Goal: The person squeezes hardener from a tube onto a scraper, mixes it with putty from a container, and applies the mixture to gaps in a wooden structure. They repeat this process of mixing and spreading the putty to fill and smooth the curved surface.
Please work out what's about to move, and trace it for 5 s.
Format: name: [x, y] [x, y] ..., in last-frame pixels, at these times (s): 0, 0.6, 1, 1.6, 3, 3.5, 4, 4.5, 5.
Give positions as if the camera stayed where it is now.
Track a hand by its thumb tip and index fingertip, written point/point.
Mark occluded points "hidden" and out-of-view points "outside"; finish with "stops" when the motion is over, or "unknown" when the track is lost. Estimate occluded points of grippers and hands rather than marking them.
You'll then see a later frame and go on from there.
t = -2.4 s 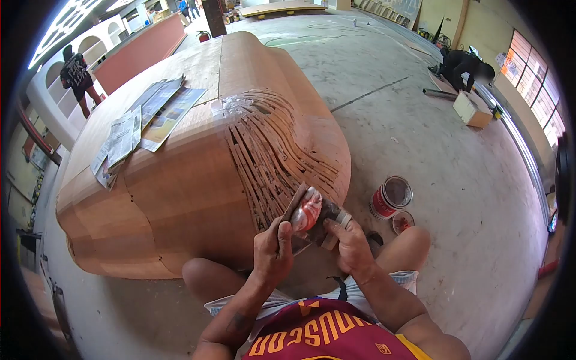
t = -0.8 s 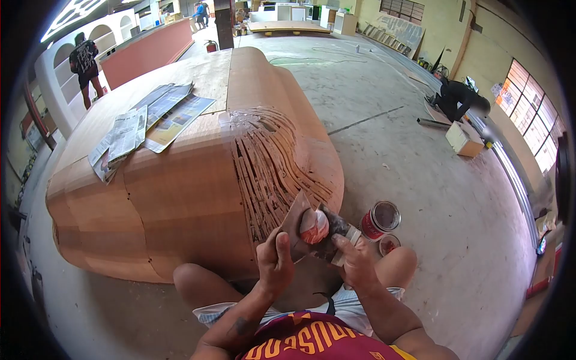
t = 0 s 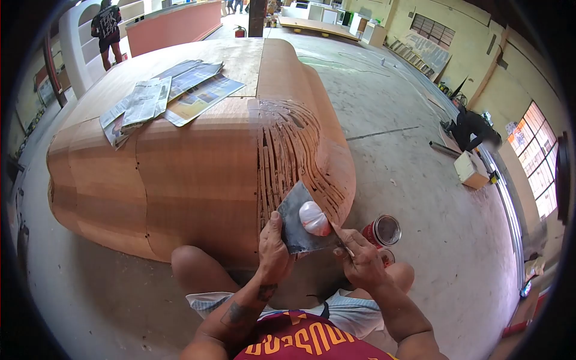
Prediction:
wide metal scraper: [302, 221] [299, 224] [299, 226] [299, 229] [307, 214] [320, 238] [307, 224] [293, 208] [319, 226]
metal scraper with pale handle: [340, 238] [322, 239] [316, 232] [319, 237] [339, 247] [360, 217] [338, 236] [358, 239] [350, 239]
left hand: [275, 212]/[297, 208] [281, 217]/[300, 217] [284, 220]/[302, 224] [280, 220]/[299, 221] [289, 213]/[303, 217] [303, 234]/[307, 240] [282, 213]/[304, 212] [263, 203]/[285, 201] [311, 237]/[310, 245]
right hand: [338, 252]/[332, 233] [340, 245]/[322, 229] [332, 237]/[315, 227] [340, 242]/[318, 228] [346, 246]/[343, 240] [365, 219]/[362, 210] [338, 243]/[336, 222] [362, 247]/[358, 237] [353, 238]/[346, 226]

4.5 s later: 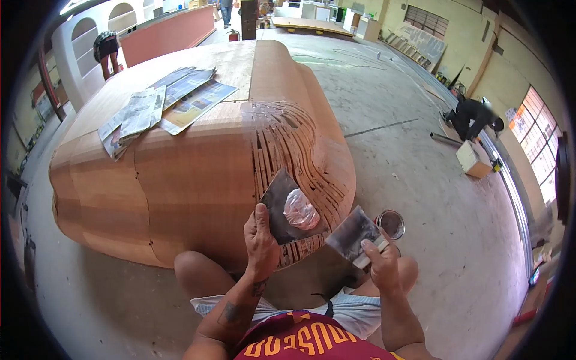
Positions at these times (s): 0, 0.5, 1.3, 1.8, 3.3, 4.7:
wide metal scraper: [288, 209] [314, 226] [294, 223] [281, 203] [286, 211] [320, 240]
metal scraper with pale handle: [356, 237] [348, 237] [328, 232] [311, 215] [322, 211] [360, 213]
left hand: [258, 206]/[280, 203] [306, 238]/[306, 245] [266, 215]/[286, 209] [262, 202]/[281, 204] [262, 208]/[283, 203] [295, 233]/[311, 239]
right hand: [360, 245]/[356, 235] [351, 237]/[344, 224] [326, 247]/[321, 226] [332, 230]/[310, 214] [326, 224]/[323, 212] [364, 221]/[358, 211]

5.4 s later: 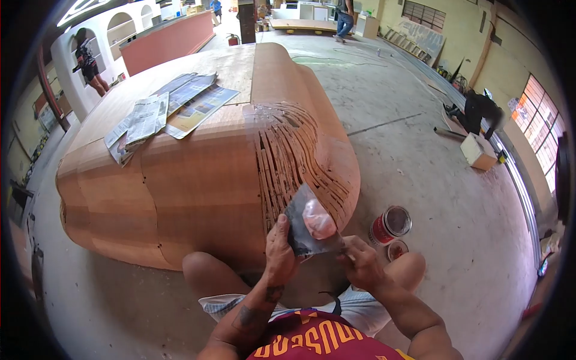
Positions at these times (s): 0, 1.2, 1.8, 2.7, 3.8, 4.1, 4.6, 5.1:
wide metal scraper: [308, 223] [319, 253] [312, 228] [319, 238] [188, 118] [193, 114] [206, 104] [207, 102]
metal scraper with pale handle: [340, 245] [379, 235] [347, 250] [350, 223] [336, 131] [334, 135] [327, 120] [322, 118]
left hand: [281, 215]/[302, 212] [301, 251]/[307, 257] [288, 220]/[307, 218] [311, 241]/[313, 235] [179, 109]/[176, 112] [182, 100]/[183, 108] [191, 95]/[200, 102] [192, 94]/[201, 102]
right hand: [340, 253]/[338, 235] [376, 244]/[373, 232] [348, 258]/[347, 240] [363, 218]/[350, 208] [340, 128]/[332, 127] [338, 132]/[331, 132] [329, 118]/[320, 117] [323, 115]/[316, 115]

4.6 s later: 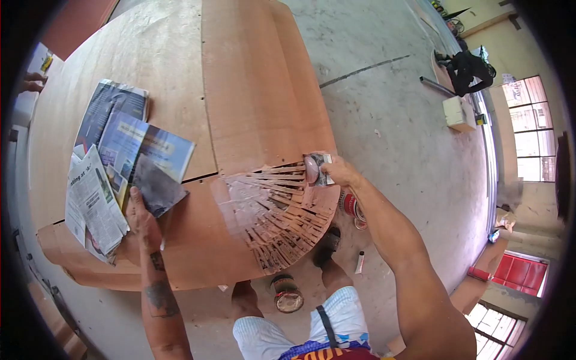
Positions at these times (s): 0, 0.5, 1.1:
right hand: [322, 170]/[310, 157] [316, 170]/[305, 157] [308, 172]/[302, 157]

